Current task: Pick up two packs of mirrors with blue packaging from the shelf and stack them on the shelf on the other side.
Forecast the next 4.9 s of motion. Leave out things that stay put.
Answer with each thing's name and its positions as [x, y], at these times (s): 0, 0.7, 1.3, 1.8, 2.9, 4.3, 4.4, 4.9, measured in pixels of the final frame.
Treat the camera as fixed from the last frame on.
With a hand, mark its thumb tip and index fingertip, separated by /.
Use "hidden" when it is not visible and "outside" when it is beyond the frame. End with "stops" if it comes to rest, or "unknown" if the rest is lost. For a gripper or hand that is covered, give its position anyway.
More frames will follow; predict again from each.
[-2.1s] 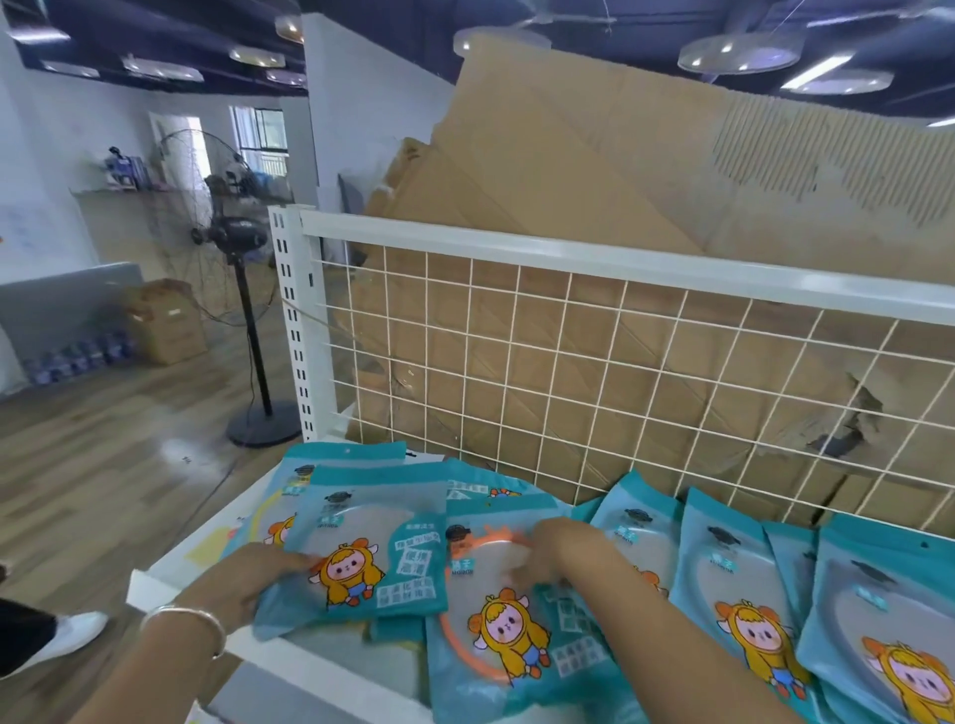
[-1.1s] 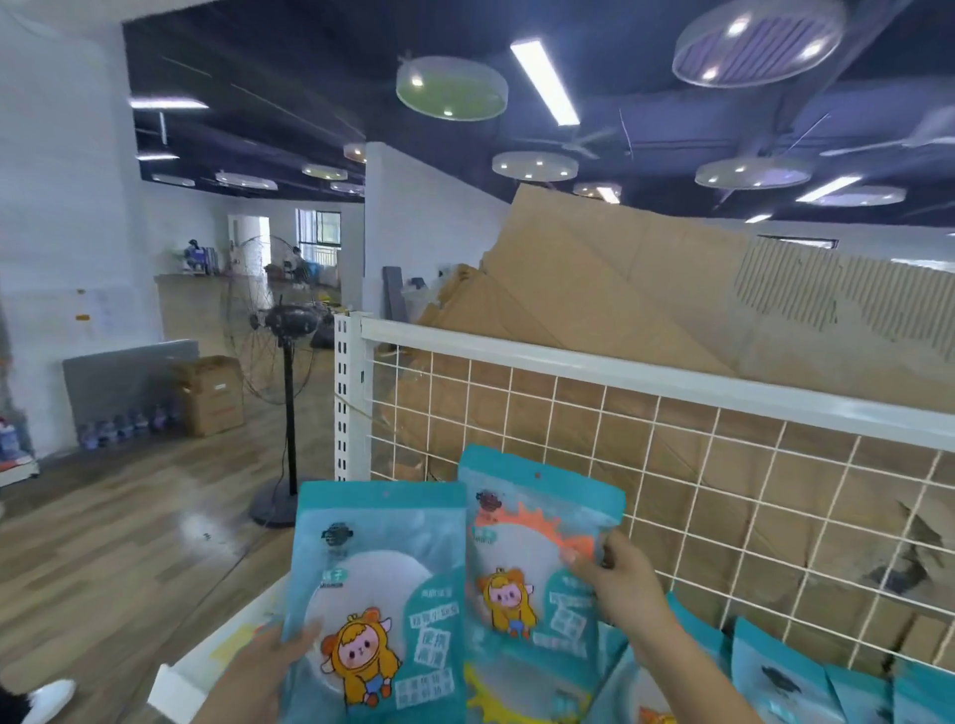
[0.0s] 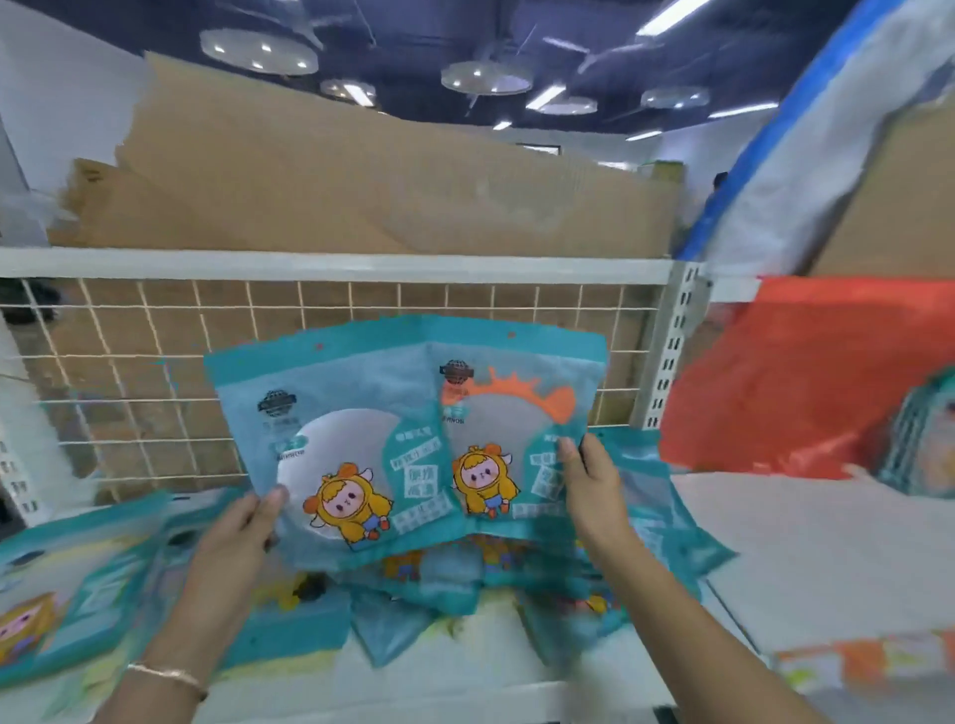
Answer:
blue pack with plain round mirror: [340, 445] outside outside outside outside outside outside outside
blue pack with orange mirror: [519, 428] outside outside outside outside outside stops
left hand: [285, 489]/[292, 516] [831, 544]/[846, 564] outside outside [937, 456]/[930, 463] [920, 458]/[901, 433] [929, 454]/[910, 430] [951, 480]/[904, 461]
right hand: [561, 438]/[572, 467] outside outside outside outside outside/[950, 455] outside outside

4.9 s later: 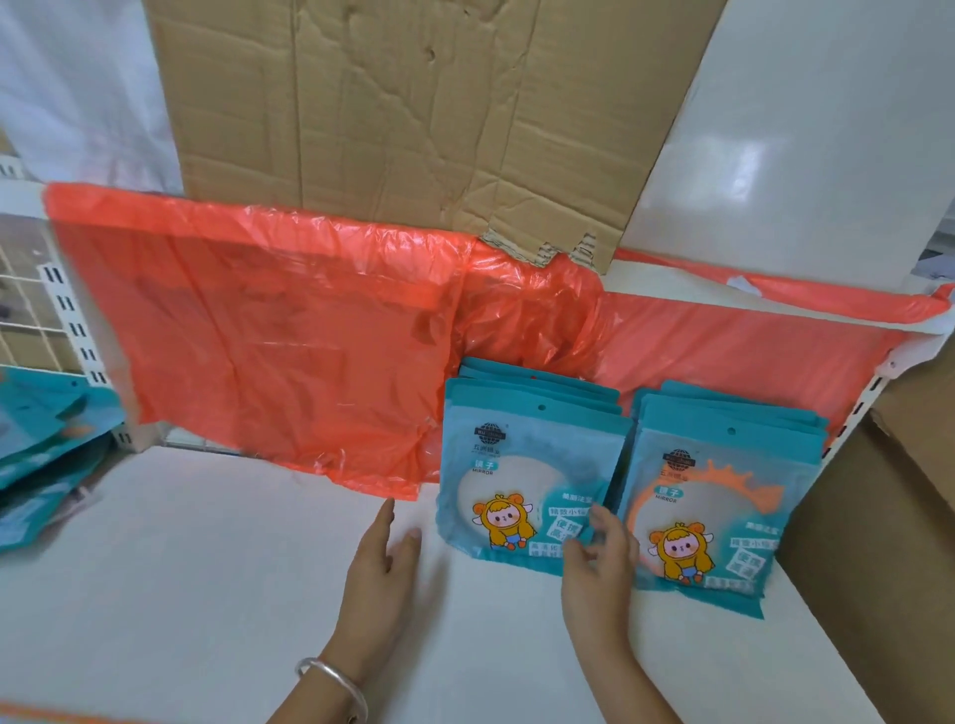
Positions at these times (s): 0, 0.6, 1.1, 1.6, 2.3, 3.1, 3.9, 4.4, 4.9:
blue pack with plain round mirror: [525, 481] [436, 484] stops
left hand: [411, 530]/[392, 491] outside outside outside outside outside outside outside outside
right hand: [570, 537]/[585, 502] [14, 546]/[35, 514] outside outside outside outside outside outside outside

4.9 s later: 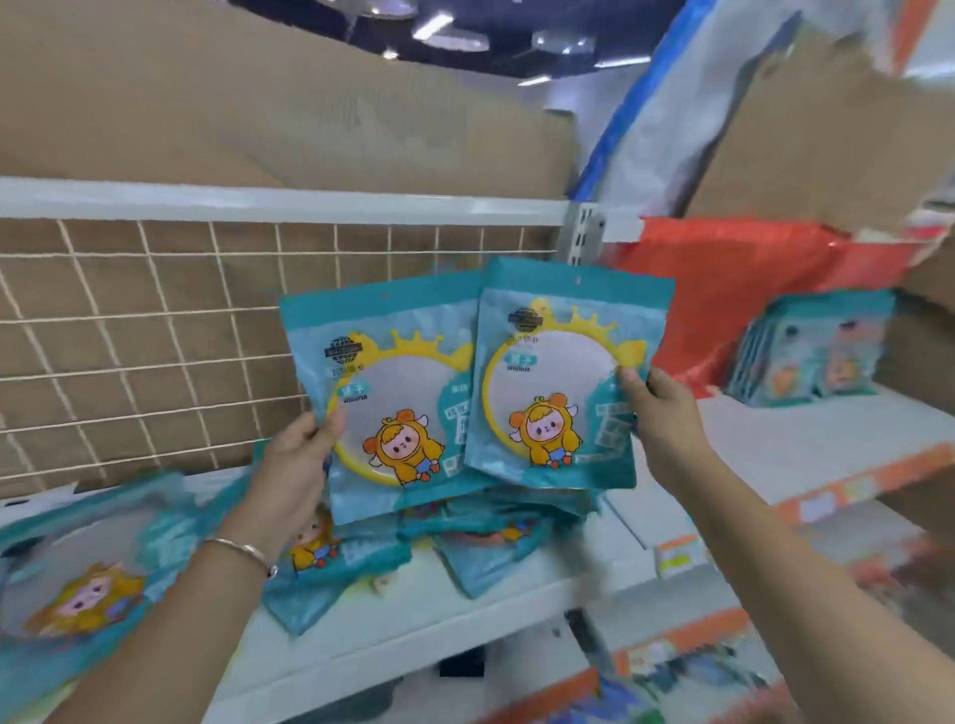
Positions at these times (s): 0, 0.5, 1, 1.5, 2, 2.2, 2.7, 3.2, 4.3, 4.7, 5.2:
blue pack with yellow mirror: [391, 400] [635, 437] [716, 401] [715, 391] [680, 388] [668, 394] [649, 408] [643, 406] [646, 402] stops
blue pack with yellow mirror: [564, 376] [908, 470] outside [939, 386] [892, 352] [869, 352] [832, 361] [849, 355] [849, 355] [849, 355] hidden
left hand: [347, 409]/[360, 402] [679, 441]/[678, 457] [790, 384]/[781, 410] [780, 363]/[784, 371] [788, 354]/[784, 362] [782, 357]/[782, 362] [782, 364]/[772, 374] [767, 369]/[750, 369] [828, 330]/[775, 321] [800, 354]/[754, 345] [717, 517]/[661, 523]
right hand: [622, 367]/[611, 383] outside outside outside [943, 342]/[932, 343] [913, 341]/[903, 340] [865, 348]/[866, 347] [882, 357]/[870, 349] [829, 387]/[820, 361] [822, 393]/[809, 373] [722, 483]/[700, 464]

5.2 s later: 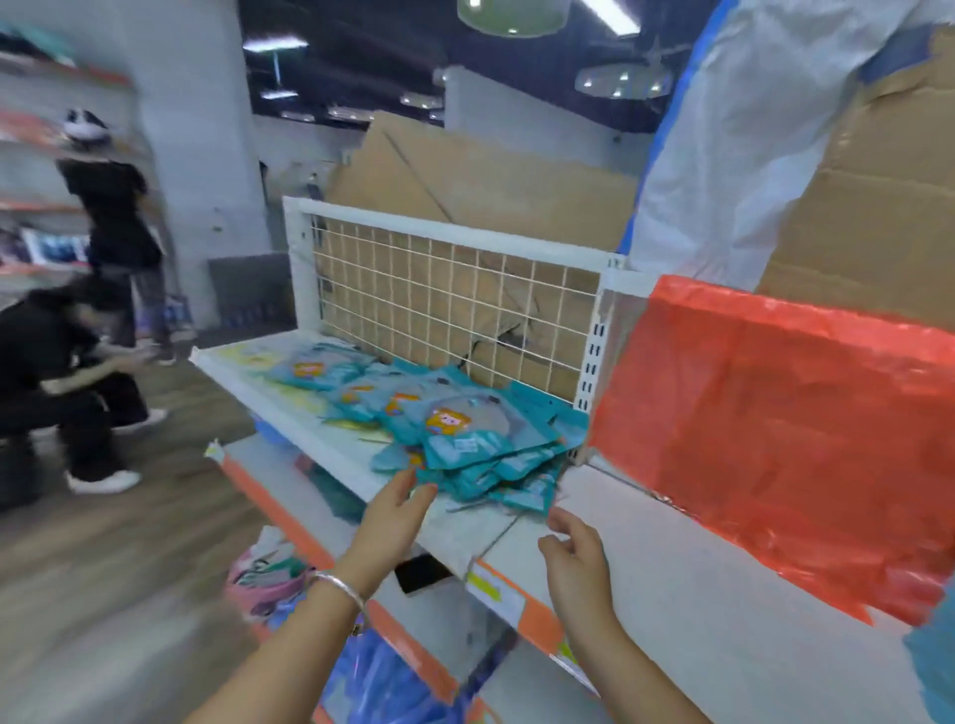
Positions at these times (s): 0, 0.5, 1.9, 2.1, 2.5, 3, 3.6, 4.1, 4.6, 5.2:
blue pack with plain round mirror: [316, 367] [316, 367] [316, 367] [316, 367] [316, 367] [316, 367] [312, 367] [312, 350] [306, 318] [332, 319]
blue pack with plain round mirror: [366, 391] [366, 391] [384, 404] [387, 405] [385, 399] [364, 379] [381, 390] [381, 384] [378, 342] [416, 353]
left hand: [436, 486]/[418, 467] [215, 455]/[218, 445] [351, 369]/[350, 376] [367, 378]/[358, 375] [362, 367]/[360, 375] [328, 352]/[327, 357] [307, 358]/[290, 360] [302, 338]/[303, 347] [283, 314]/[287, 326] [309, 313]/[306, 329]
right hand: [547, 545]/[542, 511] [344, 460]/[345, 436] [385, 367]/[387, 377] [386, 365]/[388, 373] [388, 363]/[387, 363] [386, 370]/[386, 371] [393, 371]/[390, 376] [392, 362]/[387, 369] [380, 323]/[371, 323] [408, 332]/[399, 336]

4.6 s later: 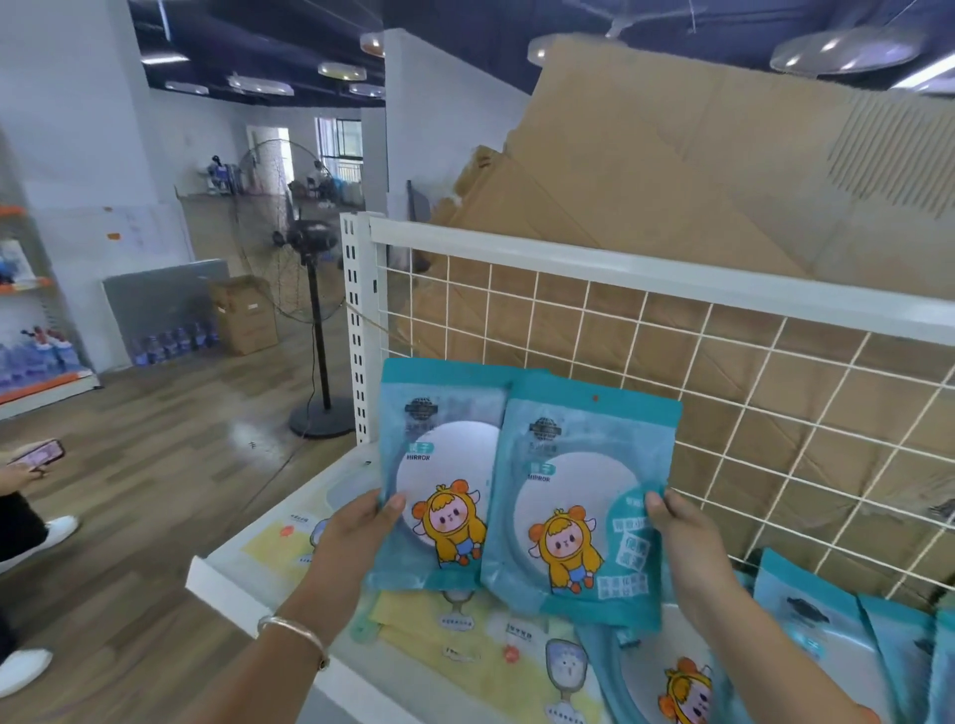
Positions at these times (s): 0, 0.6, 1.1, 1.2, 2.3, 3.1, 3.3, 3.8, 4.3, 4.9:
blue pack with plain round mirror: [440, 478] [547, 509] outside outside hidden hidden hidden hidden hidden hidden
blue pack with plain round mirror: [582, 500] [732, 563] hidden hidden hidden hidden hidden hidden hidden hidden
left hand: [406, 489]/[409, 506] [509, 508]/[503, 544] outside outside unknown
right hand: [650, 496]/[633, 502] [810, 555]/[778, 564] outside unknown

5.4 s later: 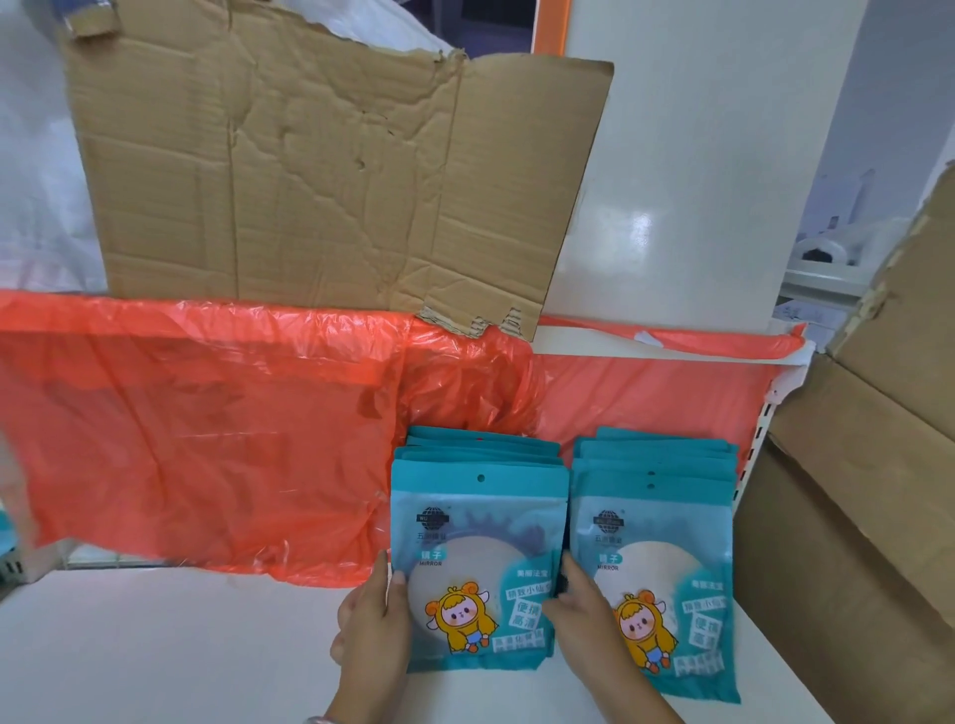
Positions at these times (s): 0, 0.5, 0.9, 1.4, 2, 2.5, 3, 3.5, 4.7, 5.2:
left hand: [389, 565]/[377, 542] [383, 596]/[361, 564] [128, 720]/[129, 673] outside outside outside outside outside outside outside
right hand: [542, 607]/[543, 549] [562, 593]/[567, 546] [322, 668]/[304, 623] outside outside outside outside outside outside outside

